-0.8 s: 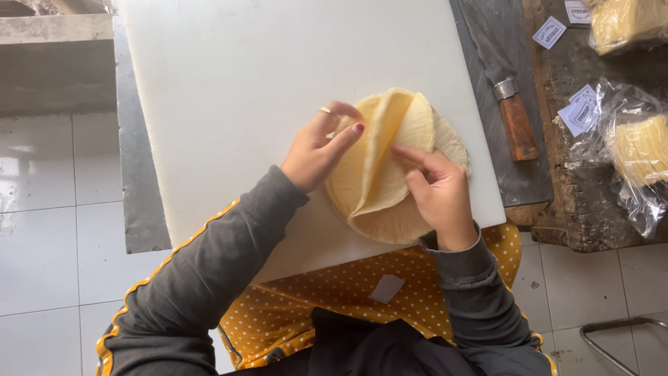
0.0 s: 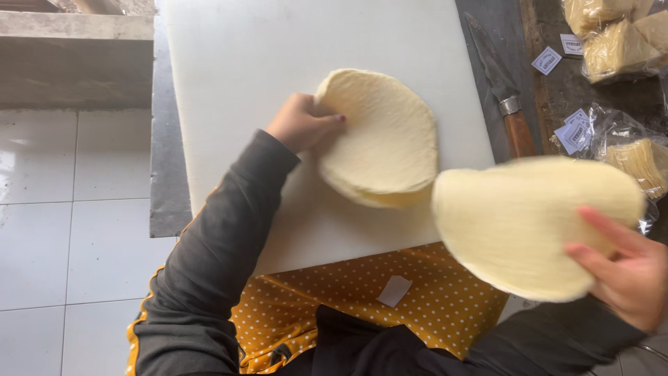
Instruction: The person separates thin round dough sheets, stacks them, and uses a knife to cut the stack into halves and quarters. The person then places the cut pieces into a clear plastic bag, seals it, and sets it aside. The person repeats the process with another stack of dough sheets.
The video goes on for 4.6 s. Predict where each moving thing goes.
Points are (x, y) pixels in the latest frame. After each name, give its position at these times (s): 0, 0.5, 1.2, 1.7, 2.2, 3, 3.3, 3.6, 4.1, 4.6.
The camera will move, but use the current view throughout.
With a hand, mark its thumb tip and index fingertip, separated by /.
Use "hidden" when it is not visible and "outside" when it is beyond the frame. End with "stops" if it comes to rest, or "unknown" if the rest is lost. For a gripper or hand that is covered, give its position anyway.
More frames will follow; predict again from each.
round pale dough sheet: (534, 228) (277, 5) outside stops
round pale dough sheet: hidden hidden hidden (269, 13) (242, 39) stops
round pale dough sheet: (376, 138) (368, 151) (359, 137) (420, 119) (383, 81) (372, 68) (374, 69) (375, 71) (380, 70) (373, 77)
left hand: (343, 121)/(336, 120) (345, 126)/(343, 112) (329, 116)/(331, 108) (231, 26)/(236, 16) (228, 28)/(229, 49) (343, 112)/(351, 101) (352, 113)/(358, 107) (352, 113)/(355, 118) (356, 125)/(359, 126) (360, 114)/(344, 110)
right hand: (565, 247)/(572, 210) outside (368, 79)/(367, 61) (462, 63)/(465, 46) (434, 49)/(430, 29) (381, 141)/(385, 123) (370, 118)/(374, 99) (371, 121)/(378, 103) (376, 107)/(380, 105) (366, 114)/(373, 105)

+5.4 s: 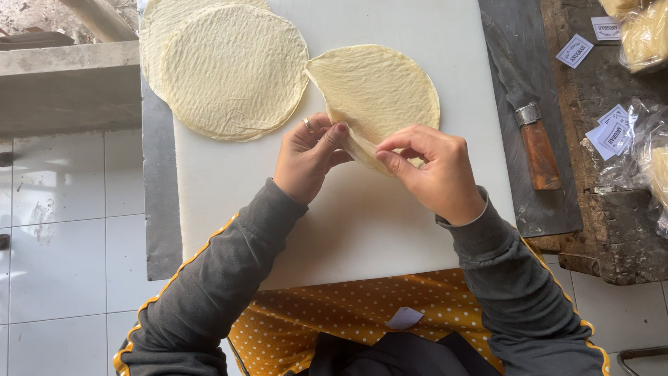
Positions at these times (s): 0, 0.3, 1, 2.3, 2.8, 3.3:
round pale dough sheet: (376, 104) (371, 103) (370, 108) (384, 129) (387, 131) (388, 134)
left hand: (337, 125)/(348, 123) (364, 150)/(343, 125) (356, 139)/(349, 127) (364, 146)/(338, 123) (358, 150)/(357, 126) (367, 151)/(344, 134)
right hand: (379, 153)/(382, 146) (375, 150)/(381, 144) (362, 148)/(370, 142) (390, 126)/(394, 120) (396, 128)/(388, 112) (377, 138)/(390, 132)

